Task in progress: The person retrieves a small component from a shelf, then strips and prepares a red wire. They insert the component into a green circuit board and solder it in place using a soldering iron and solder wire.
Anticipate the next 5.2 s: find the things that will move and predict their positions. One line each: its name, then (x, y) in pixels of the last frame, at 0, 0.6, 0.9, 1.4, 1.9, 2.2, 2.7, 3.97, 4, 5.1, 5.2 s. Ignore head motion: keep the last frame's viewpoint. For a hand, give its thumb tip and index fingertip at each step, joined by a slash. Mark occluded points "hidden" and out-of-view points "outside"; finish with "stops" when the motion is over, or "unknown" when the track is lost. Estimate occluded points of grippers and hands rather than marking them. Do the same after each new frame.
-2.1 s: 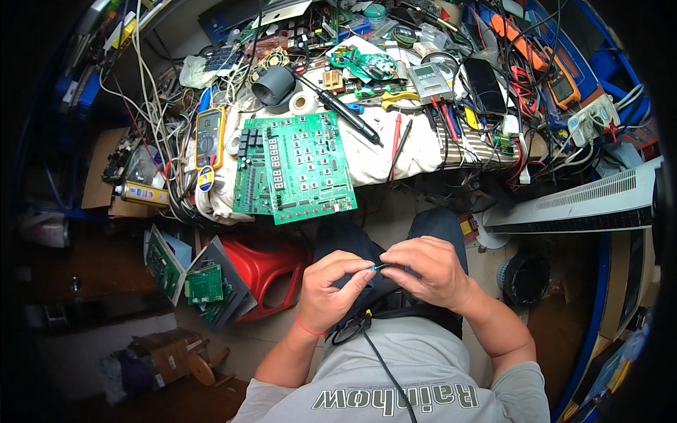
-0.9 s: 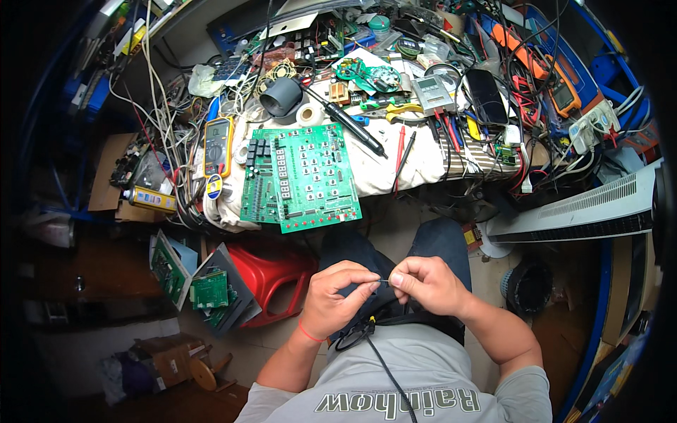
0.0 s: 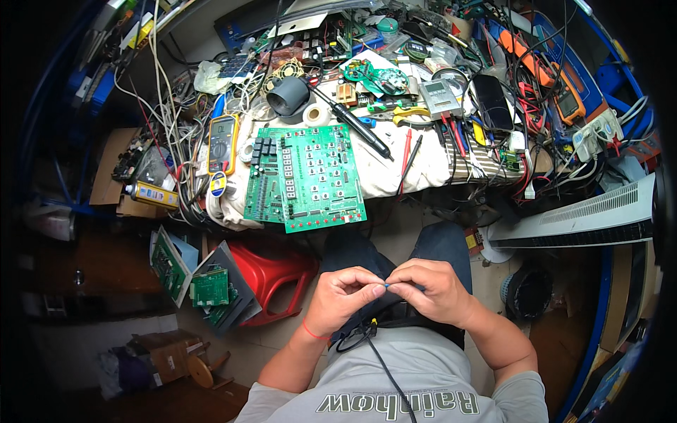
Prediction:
small blue component with wire leads: (386, 284) (396, 289) (396, 282) (394, 274) (389, 283) (391, 281) (387, 278) (384, 277) (384, 275) (353, 139) (354, 140)
left hand: (379, 290)/(382, 285) (391, 295)/(391, 288) (391, 291)/(388, 279) (390, 293)/(391, 272) (389, 288)/(387, 274) (389, 287)/(387, 271) (384, 285)/(383, 269) (383, 283)/(380, 266) (382, 283)/(380, 265) (360, 252)/(354, 259) (360, 250)/(354, 256)
right hand: (390, 290)/(391, 278) (398, 276)/(388, 281) (395, 272)/(385, 278) (395, 285)/(389, 289) (394, 283)/(394, 281) (398, 279)/(396, 279) (395, 282)/(390, 268) (392, 282)/(390, 270) (392, 281)/(389, 269) (358, 144)/(359, 137) (358, 144)/(359, 137)

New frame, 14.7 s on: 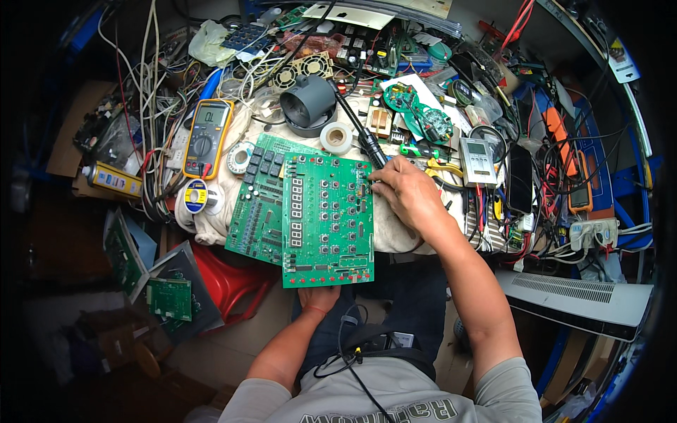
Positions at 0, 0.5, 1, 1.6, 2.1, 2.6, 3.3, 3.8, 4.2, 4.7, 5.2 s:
small blue component with wire leads: (370, 182) (370, 183) (371, 184) (372, 183) (393, 214) (411, 291) (425, 325) (423, 323) (419, 321) (404, 313) (390, 264)
left hand: (340, 277)/(327, 267) (340, 277)/(328, 267) (340, 277)/(328, 268) (340, 276)/(328, 266) (340, 284)/(333, 284) (388, 306)/(392, 296) (416, 329)/(416, 326) (414, 333)/(414, 318) (408, 324)/(411, 317) (398, 318)/(398, 309) (367, 307)/(367, 295)
right hand: (376, 189)/(375, 179) (376, 190)/(375, 179) (376, 190)/(376, 180) (376, 190)/(376, 180) (391, 223)/(387, 208) (408, 301)/(405, 283) (432, 325)/(423, 314) (431, 327)/(424, 317) (426, 326)/(431, 318) (413, 319)/(414, 310) (401, 273)/(398, 262)

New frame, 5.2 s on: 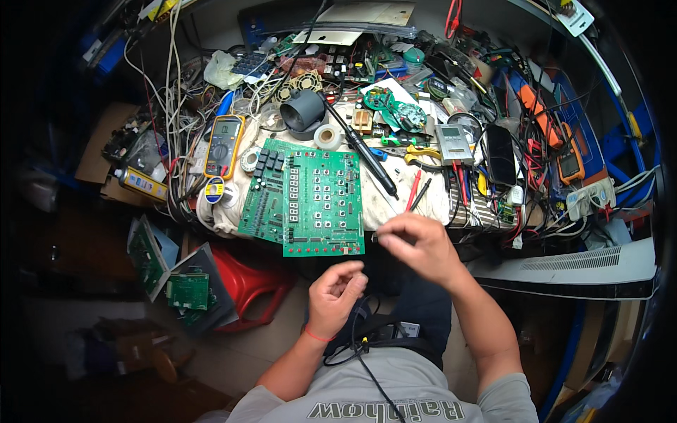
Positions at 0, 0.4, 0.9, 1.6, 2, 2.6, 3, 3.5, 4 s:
small blue component with wire leads: (376, 234) (366, 170) (365, 168) (361, 167) (362, 166) (363, 167) (365, 170) (375, 200) (388, 249)
left hand: (361, 279)/(361, 268) (339, 279)/(335, 288) (344, 274)/(339, 282) (344, 274)/(340, 281) (344, 273)/(339, 282) (344, 273)/(340, 282) (344, 273)/(339, 282) (348, 283)/(348, 280) (384, 257)/(385, 244)
right hand: (386, 242)/(383, 232) (369, 173)/(369, 165) (368, 173)/(369, 162) (365, 174)/(364, 162) (366, 173)/(364, 162) (368, 171)/(366, 162) (368, 175)/(369, 167) (376, 206)/(373, 199) (395, 253)/(389, 242)

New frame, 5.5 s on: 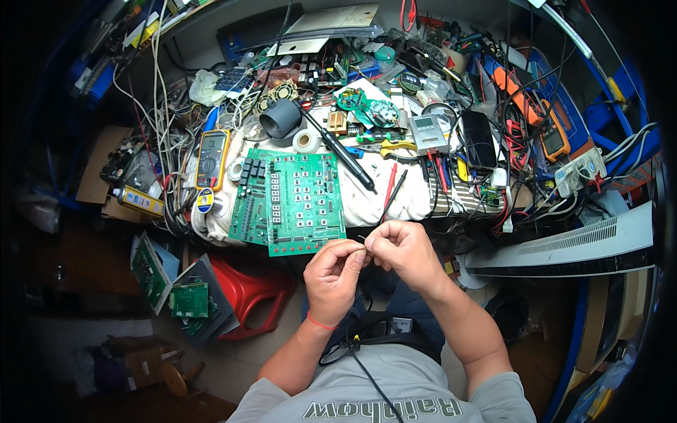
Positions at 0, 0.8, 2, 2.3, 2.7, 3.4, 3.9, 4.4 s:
small blue component with wire leads: (365, 246) (342, 217) (340, 170) (343, 167) (338, 216) (352, 235) (360, 236) (355, 239)
left hand: (361, 252)/(361, 246) (335, 222)/(342, 217) (330, 283)/(329, 284) (333, 283)/(332, 282) (332, 228)/(337, 223) (345, 237)/(355, 238) (353, 242)/(361, 240) (351, 243)/(359, 242)
right hand: (367, 239)/(365, 245) (349, 220)/(344, 209) (345, 174)/(343, 166) (346, 171)/(344, 163) (347, 216)/(341, 205) (366, 243)/(358, 232) (371, 242)/(364, 230) (371, 246)/(363, 235)

